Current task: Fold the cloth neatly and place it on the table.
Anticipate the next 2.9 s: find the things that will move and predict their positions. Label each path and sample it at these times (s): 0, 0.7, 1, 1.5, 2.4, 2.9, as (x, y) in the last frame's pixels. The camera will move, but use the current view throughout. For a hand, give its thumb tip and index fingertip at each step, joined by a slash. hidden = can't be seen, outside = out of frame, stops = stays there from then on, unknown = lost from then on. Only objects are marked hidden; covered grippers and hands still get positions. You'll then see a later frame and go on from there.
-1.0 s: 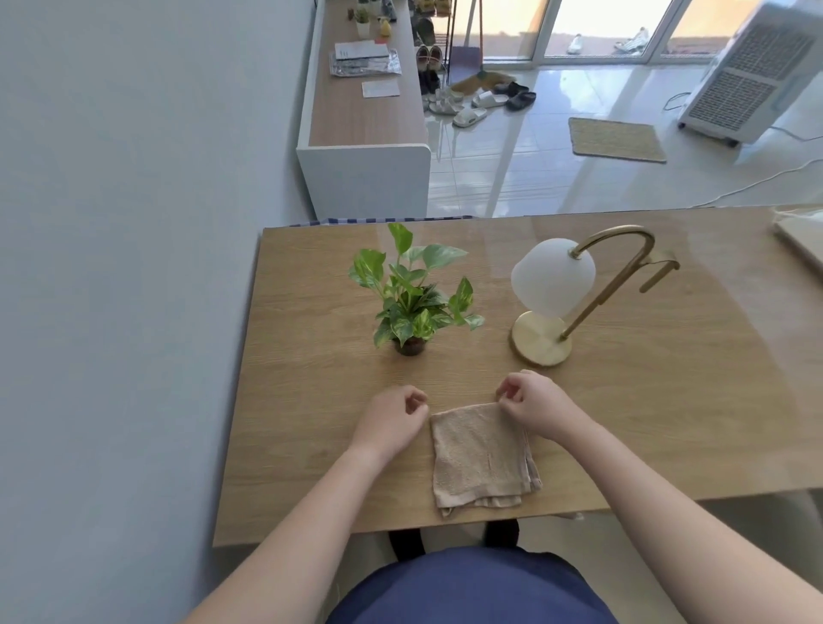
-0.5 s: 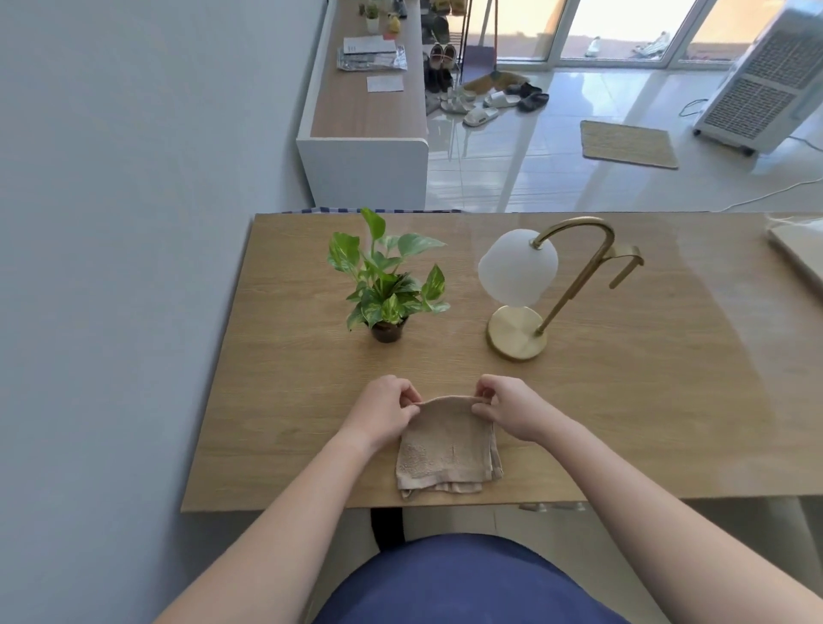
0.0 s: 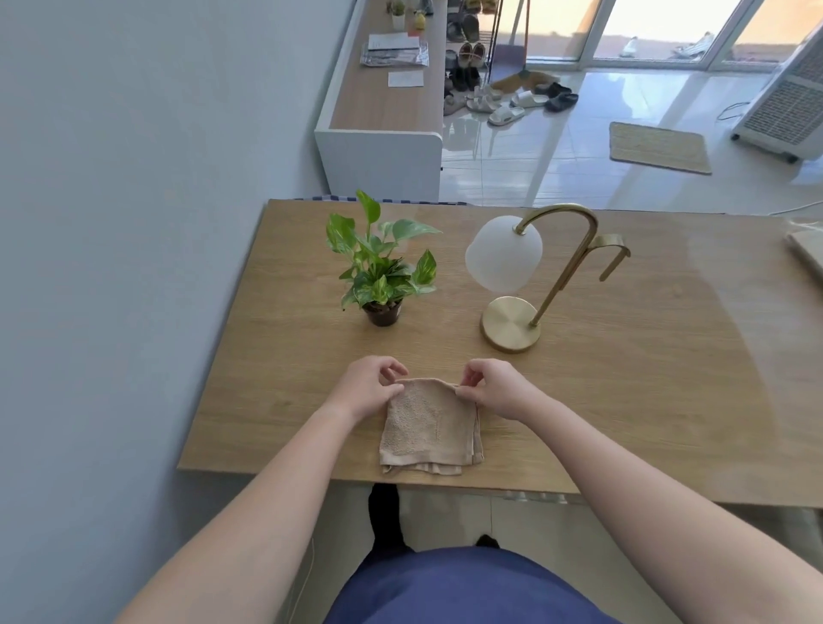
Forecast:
folded beige cloth: (431, 426) (430, 428) (432, 425) (562, 381) (593, 427) (593, 426)
left hand: (404, 386)/(407, 377) (404, 394)/(398, 390) (407, 391)/(400, 388) (522, 374)/(510, 374) (557, 384)/(561, 384) (570, 403)/(568, 378)
right hand: (457, 392)/(465, 392) (468, 397)/(477, 394) (478, 401)/(490, 401) (612, 383)/(624, 387) (629, 387)/(616, 385) (616, 406)/(612, 380)

